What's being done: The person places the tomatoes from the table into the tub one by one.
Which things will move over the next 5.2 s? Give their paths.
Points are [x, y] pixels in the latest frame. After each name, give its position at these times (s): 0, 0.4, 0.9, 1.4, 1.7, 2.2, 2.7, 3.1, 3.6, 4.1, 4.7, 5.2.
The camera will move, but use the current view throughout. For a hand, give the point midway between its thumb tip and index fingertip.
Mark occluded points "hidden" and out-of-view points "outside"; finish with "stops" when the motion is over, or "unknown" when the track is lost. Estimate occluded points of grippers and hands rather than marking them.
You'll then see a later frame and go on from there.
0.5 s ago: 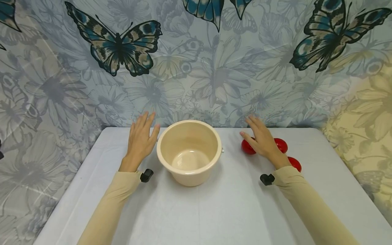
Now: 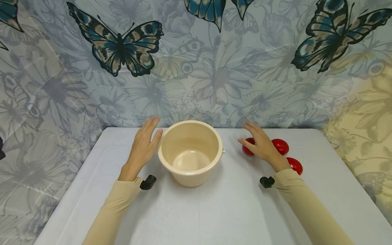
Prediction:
red tomato: [249, 146] [249, 146] [249, 146] [249, 146] [249, 146] [250, 145] [249, 146] [248, 146] [245, 143] [236, 139] [236, 133] [232, 130]
left hand: [165, 123] [169, 126] [172, 129] [175, 132] [174, 133] [175, 135] [174, 137] unknown
right hand: [246, 132] [247, 136] [249, 140] [250, 143] [250, 144] [251, 144] [250, 145] [249, 145] [245, 142] [237, 139] [236, 133] [232, 130]

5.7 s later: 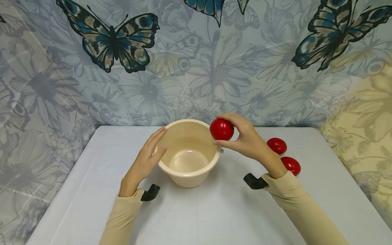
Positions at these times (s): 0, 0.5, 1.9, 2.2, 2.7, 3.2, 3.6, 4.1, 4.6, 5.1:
red tomato: [221, 129] [209, 134] [190, 150] [188, 153] [188, 157] [187, 160] [187, 161] [181, 159] stops
right hand: [221, 131] [208, 137] [191, 152] [189, 156] [190, 160] [191, 164] [191, 165] [188, 164] [186, 161] [185, 154]

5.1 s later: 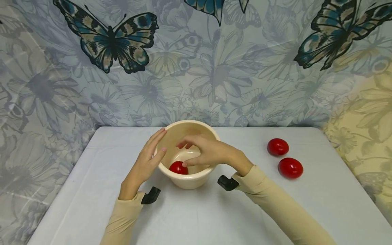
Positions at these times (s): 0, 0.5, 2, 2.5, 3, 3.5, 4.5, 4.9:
right hand: [185, 156] [194, 148] [229, 139] [241, 142] [250, 145] [259, 149] [278, 157] [286, 160]

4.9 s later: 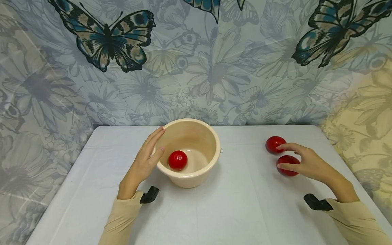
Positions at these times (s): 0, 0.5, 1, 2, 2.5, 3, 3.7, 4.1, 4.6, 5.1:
red tomato: [288, 165] [288, 165] [288, 165] [286, 164] [282, 161] [274, 158] [267, 153] [265, 148] [258, 140] [245, 137]
right hand: [284, 158] [288, 163] [287, 166] [285, 166] [280, 162] [273, 160] [265, 155] [261, 151] [253, 142] [242, 138]

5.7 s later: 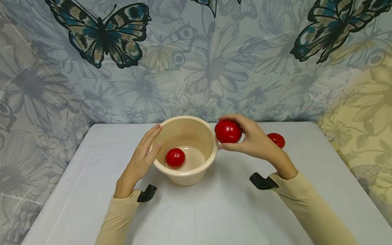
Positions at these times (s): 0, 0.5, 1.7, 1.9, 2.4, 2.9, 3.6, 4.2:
red tomato: [228, 131] [214, 132] [191, 141] [189, 140] [187, 145] [186, 152] [184, 166] [184, 166]
right hand: [226, 133] [211, 135] [188, 143] [186, 144] [184, 148] [187, 156] [184, 156] [184, 146]

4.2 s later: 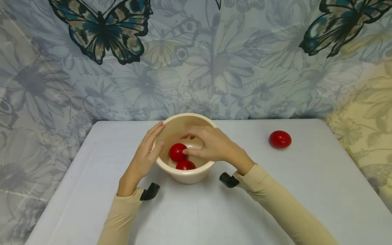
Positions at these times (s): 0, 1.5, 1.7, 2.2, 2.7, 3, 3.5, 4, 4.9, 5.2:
right hand: [188, 145] [211, 129] [217, 128] [226, 127] [231, 126] [239, 126] [251, 127] [258, 129] [270, 133] [272, 134]

